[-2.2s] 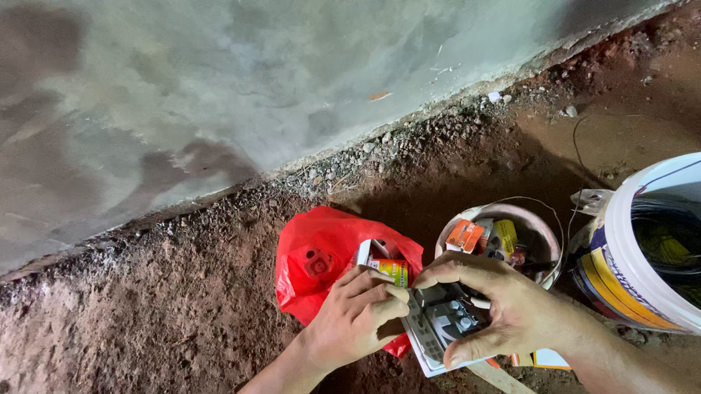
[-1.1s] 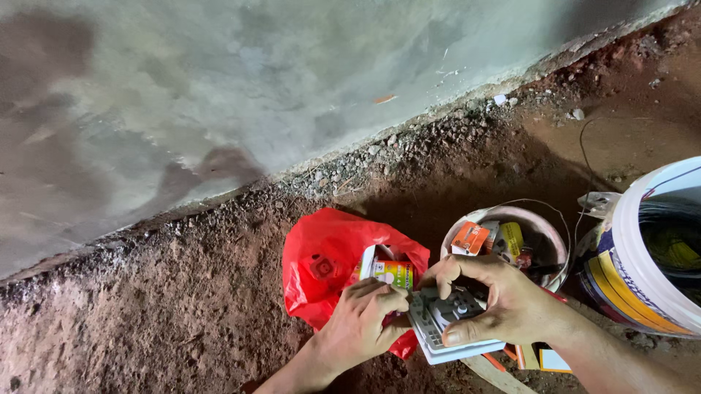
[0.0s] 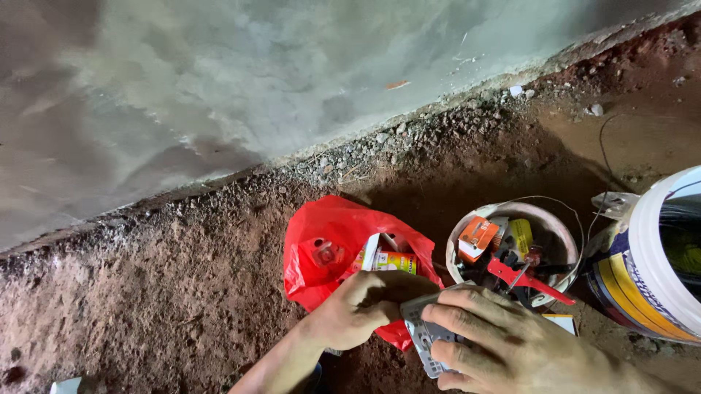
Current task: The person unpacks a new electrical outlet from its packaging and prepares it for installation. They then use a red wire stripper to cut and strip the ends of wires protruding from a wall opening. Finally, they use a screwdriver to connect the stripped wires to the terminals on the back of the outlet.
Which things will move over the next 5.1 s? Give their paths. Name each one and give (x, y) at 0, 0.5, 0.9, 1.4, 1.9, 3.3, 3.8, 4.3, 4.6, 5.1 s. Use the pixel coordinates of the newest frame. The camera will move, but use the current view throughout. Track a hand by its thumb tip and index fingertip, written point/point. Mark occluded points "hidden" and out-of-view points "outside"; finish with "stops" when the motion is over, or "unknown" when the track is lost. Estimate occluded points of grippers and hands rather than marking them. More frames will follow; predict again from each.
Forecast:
electrical outlet with grey metal frame: (436, 332) (435, 335) (445, 348) (437, 283) (434, 275) (458, 290) (407, 244) (429, 253) (435, 267) (436, 282)
left hand: (406, 312)/(427, 290) (409, 328)/(428, 293) (416, 345)/(444, 315) (412, 301)/(419, 279) (404, 299)/(409, 258) (371, 295)/(386, 269) (400, 271)/(391, 239) (402, 278)/(414, 253) (401, 285)/(425, 269) (404, 305)/(414, 276)
right hand: (444, 387)/(443, 347) (469, 389)/(447, 361) (471, 389)/(445, 351) (446, 340)/(440, 257) (439, 310)/(441, 249) (469, 331)/(456, 275) (411, 285)/(436, 217) (439, 290)/(441, 219) (431, 309)/(431, 230) (439, 327)/(423, 246)

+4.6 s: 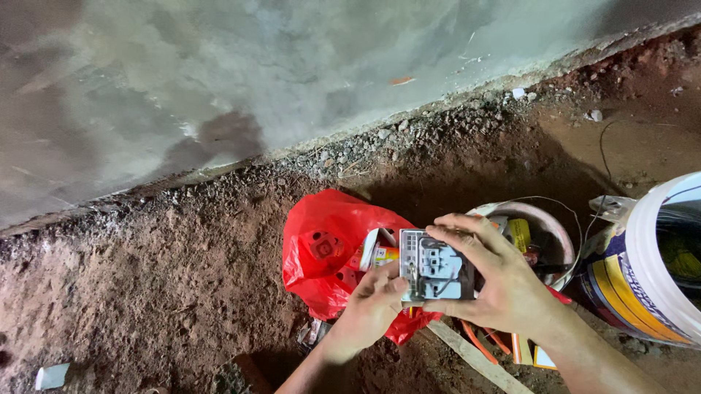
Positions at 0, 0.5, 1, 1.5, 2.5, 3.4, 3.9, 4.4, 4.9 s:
electrical outlet with grey metal frame: (436, 268) (436, 283) (446, 293) (450, 292) (431, 293) (427, 256) (422, 259) (493, 224) (414, 237)
left hand: (401, 285)/(425, 270) (403, 305)/(414, 276) (416, 308)/(431, 285) (423, 322)/(444, 277) (390, 261)/(415, 252) (403, 286)/(397, 233) (399, 288)/(392, 239) (386, 269)/(381, 229) (425, 285)/(408, 253)
right hand: (431, 310)/(434, 231) (438, 329)/(426, 247) (445, 333)/(433, 255) (454, 330)/(438, 257) (423, 328)/(426, 264) (417, 285)/(435, 227) (415, 291)/(438, 234) (479, 258)/(533, 208) (415, 248)/(422, 223)

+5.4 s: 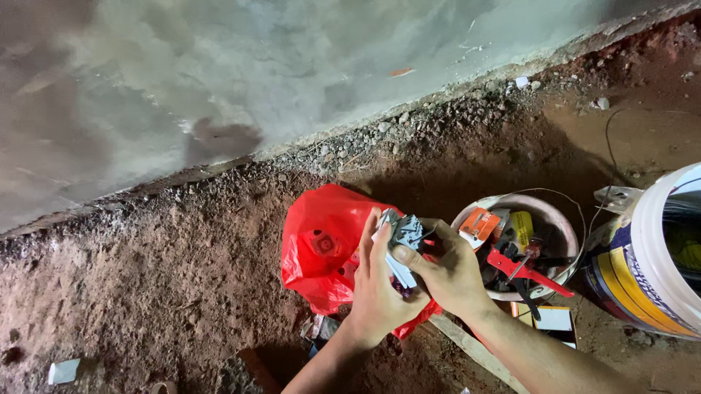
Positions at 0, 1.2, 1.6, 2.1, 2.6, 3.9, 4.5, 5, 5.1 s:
electrical outlet with grey metal frame: (402, 243) (409, 261) (411, 273) (416, 276) (409, 271) (414, 263) (408, 266) (395, 299) (391, 297)
left hand: (425, 279)/(382, 224) (415, 298)/(388, 219) (409, 295)/(397, 223) (406, 298)/(396, 225) (407, 288)/(387, 220) (414, 304)/(401, 223) (419, 317)/(393, 228) (343, 246)/(367, 264) (341, 239)/(360, 251)
right hand: (400, 252)/(406, 230) (402, 257)/(413, 224) (421, 325)/(401, 242) (425, 319)/(417, 246) (407, 290)/(407, 240) (413, 272)/(420, 241) (406, 317)/(406, 237) (401, 349)/(382, 272) (400, 334)/(382, 269)

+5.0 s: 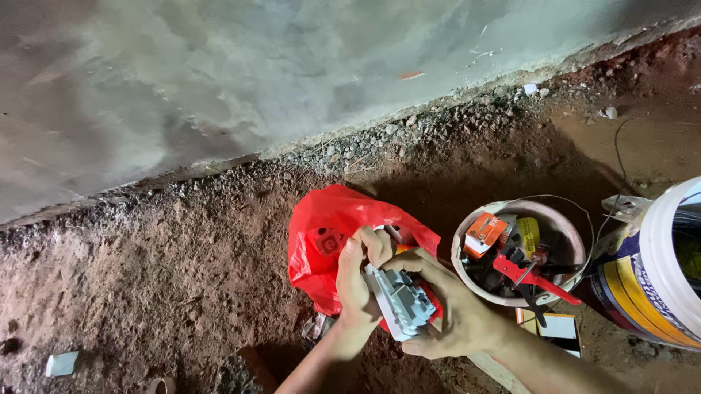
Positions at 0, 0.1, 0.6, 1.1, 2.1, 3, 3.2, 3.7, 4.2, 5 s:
electrical outlet with grey metal frame: (401, 301) (398, 299) (403, 310) (415, 318) (406, 289) (426, 280) (425, 289) (425, 287) (427, 277) (453, 246)
white outlet faceplate: hidden hidden hidden hidden (401, 291) (423, 281) (422, 290) (422, 289) (424, 278) (444, 250)
left hand: (351, 246)/(373, 265) (349, 239)/(367, 252) (367, 244)/(379, 254) (383, 252)/(386, 250) (373, 222)/(387, 238) (392, 231)/(388, 237) (388, 232)/(387, 238) (391, 233)/(386, 233) (374, 234)/(384, 237) (416, 282)/(390, 227)
right hand: (406, 351)/(389, 273) (406, 335)/(389, 271) (409, 335)/(389, 280) (434, 321)/(408, 285) (418, 294)/(397, 265) (451, 257)/(418, 259) (442, 263)/(414, 257) (434, 261)/(417, 254) (441, 255)/(422, 246) (462, 239)/(457, 219)

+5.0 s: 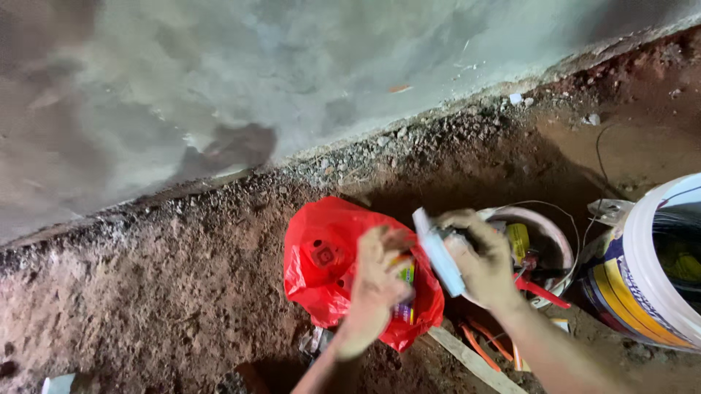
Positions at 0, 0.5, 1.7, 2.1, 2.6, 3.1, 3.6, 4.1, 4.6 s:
electrical outlet with grey metal frame: (445, 251) (420, 264) (421, 297) (421, 301) (420, 302) (421, 302) (424, 303) (430, 271) (411, 252)
white outlet faceplate: (436, 254) (408, 269) (414, 303) (415, 306) (414, 306) (416, 305) (421, 307) (426, 274) (404, 259)
left hand: (410, 286)/(383, 234) (426, 293)/(398, 222) (363, 264)/(392, 274) (388, 264)/(394, 279) (383, 259)/(393, 276) (387, 252)/(409, 264) (384, 251)/(397, 281) (433, 293)/(414, 231) (430, 296)/(391, 219)
right hand: (452, 243)/(448, 224) (419, 265)/(416, 238) (426, 288)/(406, 270) (423, 290)/(407, 276) (425, 290)/(406, 275) (425, 282)/(407, 273) (428, 278)/(407, 273) (435, 235)/(417, 237) (419, 252)/(414, 241)

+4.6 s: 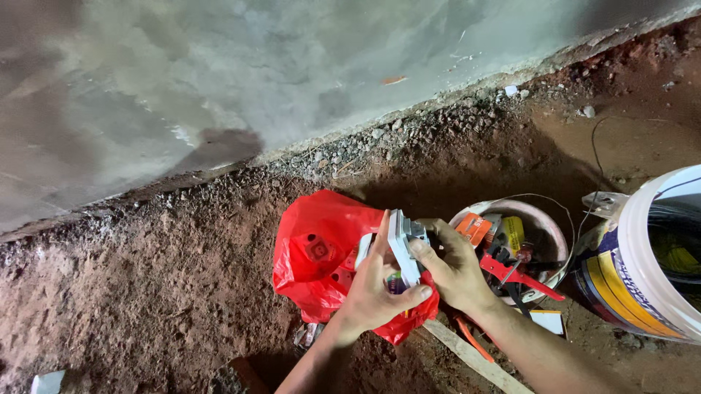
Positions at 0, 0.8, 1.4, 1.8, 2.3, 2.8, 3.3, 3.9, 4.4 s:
electrical outlet with grey metal frame: (407, 245) (414, 259) (427, 238) (400, 259) (387, 262) (385, 264) (383, 264) (368, 246) (376, 254)
white outlet faceplate: (401, 252) (389, 264) (378, 255) hidden hidden hidden hidden (388, 279) (388, 279)
left hand: (427, 289)/(388, 212) (399, 300)/(392, 219) (398, 281)/(367, 226) (367, 235)/(410, 242) (375, 242)/(403, 239) (388, 260)/(398, 239) (358, 237)/(393, 239) (338, 226)/(374, 221) (366, 233)/(364, 228)
right hand: (416, 245)/(410, 234) (440, 243)/(434, 239) (448, 226)/(425, 232) (396, 280)/(399, 244) (397, 281)/(392, 250) (397, 286)/(392, 254) (391, 283)/(389, 251) (380, 265)/(374, 244) (394, 265)/(387, 253)

